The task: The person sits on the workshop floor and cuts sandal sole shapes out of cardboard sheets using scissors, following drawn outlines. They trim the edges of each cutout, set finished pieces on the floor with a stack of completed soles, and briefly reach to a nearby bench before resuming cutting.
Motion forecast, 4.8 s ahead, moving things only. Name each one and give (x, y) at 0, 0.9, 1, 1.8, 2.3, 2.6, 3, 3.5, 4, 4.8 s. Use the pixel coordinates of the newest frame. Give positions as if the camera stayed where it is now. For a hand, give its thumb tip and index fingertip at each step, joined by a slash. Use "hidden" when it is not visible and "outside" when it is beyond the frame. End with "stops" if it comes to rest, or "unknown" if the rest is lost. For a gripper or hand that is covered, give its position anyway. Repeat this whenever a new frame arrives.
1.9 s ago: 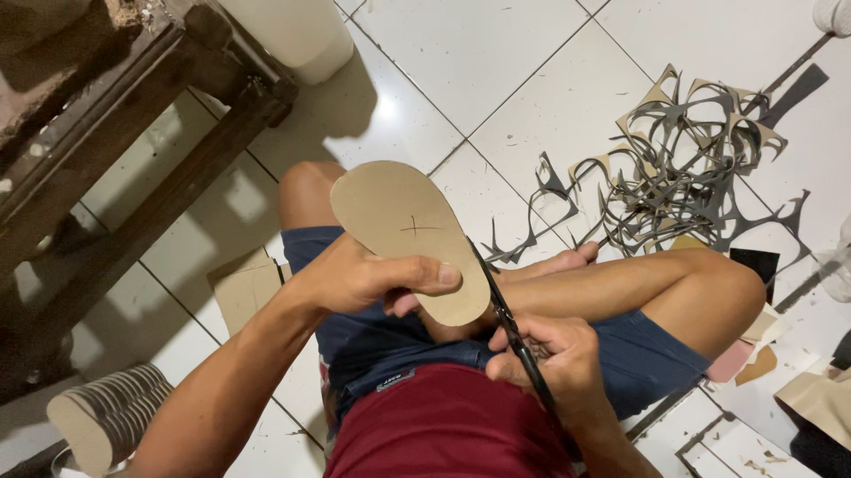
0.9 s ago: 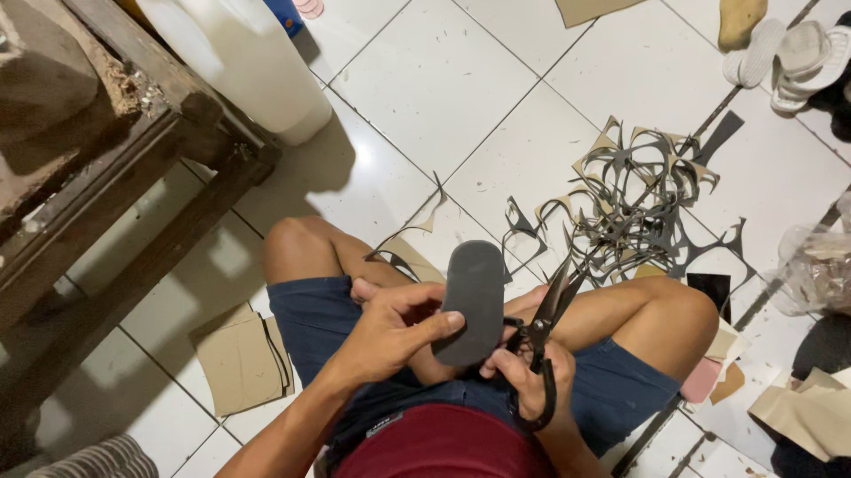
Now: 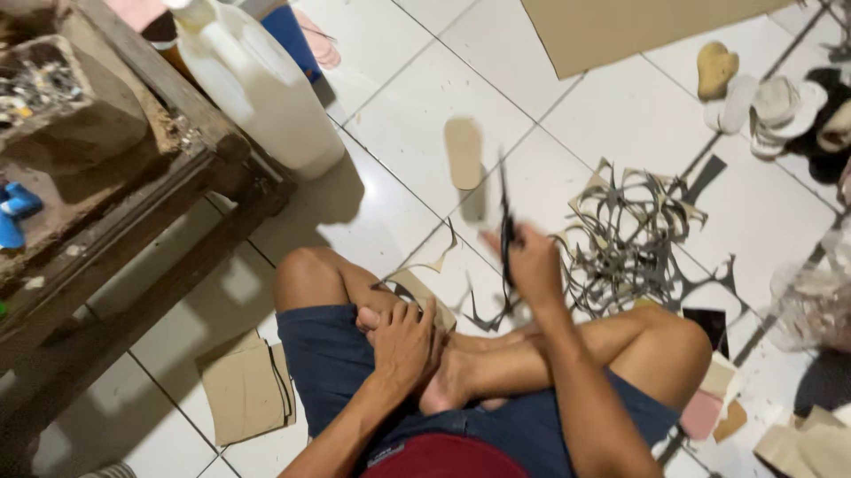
black scissors: (507, 228) (495, 340) (504, 360) (514, 383) (508, 372) (503, 372) (501, 375) (513, 356) (501, 369) (497, 368)
tan cardboard piece with sole outline: (420, 295) (437, 300) (447, 314) (470, 370) (457, 381) (440, 384) (425, 384) (416, 321) (404, 333) (406, 306)
left hand: (443, 330)/(433, 296) (424, 285)/(425, 263) (433, 285)/(436, 275) (462, 326)/(442, 365) (466, 337)/(424, 371) (462, 340)/(402, 363) (460, 344)/(397, 354) (491, 360)/(479, 356) (452, 327)/(466, 344) (450, 327)/(446, 352)
right hand: (487, 233)/(507, 238) (490, 356)/(490, 383) (493, 365)/(481, 379) (488, 374)/(479, 360) (485, 392)/(479, 363) (487, 396)/(479, 363) (487, 404)/(477, 372) (504, 390)/(489, 359) (498, 398)/(474, 359) (499, 405)/(475, 366)

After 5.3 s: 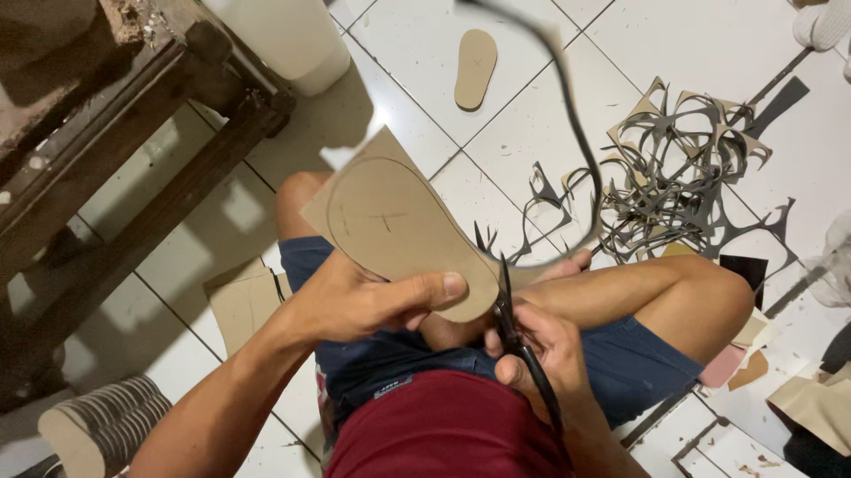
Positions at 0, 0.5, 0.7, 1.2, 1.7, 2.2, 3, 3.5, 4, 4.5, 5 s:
black scissors: (509, 325) (495, 313) (501, 329) (517, 344) (528, 342) (522, 338) (512, 330) (529, 313) (520, 320) (515, 323) (514, 326)
tan cardboard piece with sole outline: (407, 235) (414, 228) (424, 240) (452, 280) (472, 308) (471, 329) (438, 345) (435, 275) (422, 280) (407, 265) (409, 267)
left hand: (458, 282)/(448, 294) (426, 236)/(437, 240) (436, 249)/(444, 254) (464, 284)/(471, 293) (460, 276)/(466, 303) (465, 283)/(475, 302) (457, 302)/(479, 299) (478, 262)/(487, 263) (458, 274)/(478, 278) (452, 268)/(463, 279) (458, 274)/(469, 280)
right hand: (507, 370)/(488, 321) (546, 313)/(489, 318) (496, 374)/(483, 330) (490, 350)/(483, 317) (510, 329)/(501, 295) (497, 341)/(492, 334) (493, 357)/(488, 335) (512, 348)/(500, 325) (513, 355)/(489, 306) (504, 362)/(487, 331) (509, 365)/(489, 334)

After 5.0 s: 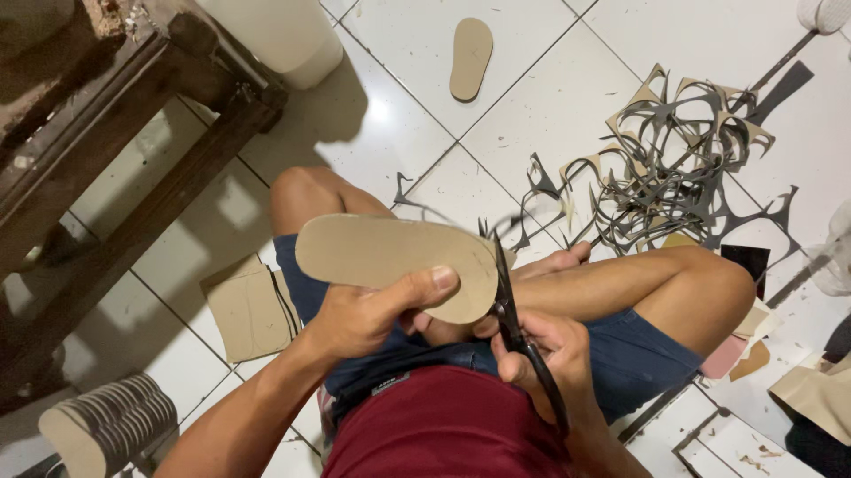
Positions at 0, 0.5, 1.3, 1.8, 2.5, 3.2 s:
black scissors: (509, 321) (505, 323) (503, 331) (500, 329) (556, 280) (553, 281)
tan cardboard piece with sole outline: (399, 263) (403, 267) (403, 263) (416, 261) (504, 286) (483, 254)
left hand: (448, 270)/(461, 276) (447, 289)/(459, 290) (426, 292)/(439, 289) (434, 293)/(437, 293) (472, 271)/(488, 231) (463, 261)/(471, 241)
right hand: (503, 362)/(485, 330) (506, 368)/(485, 334) (487, 379)/(495, 356) (483, 361)/(496, 361) (540, 309)/(514, 290) (528, 295)/(504, 283)

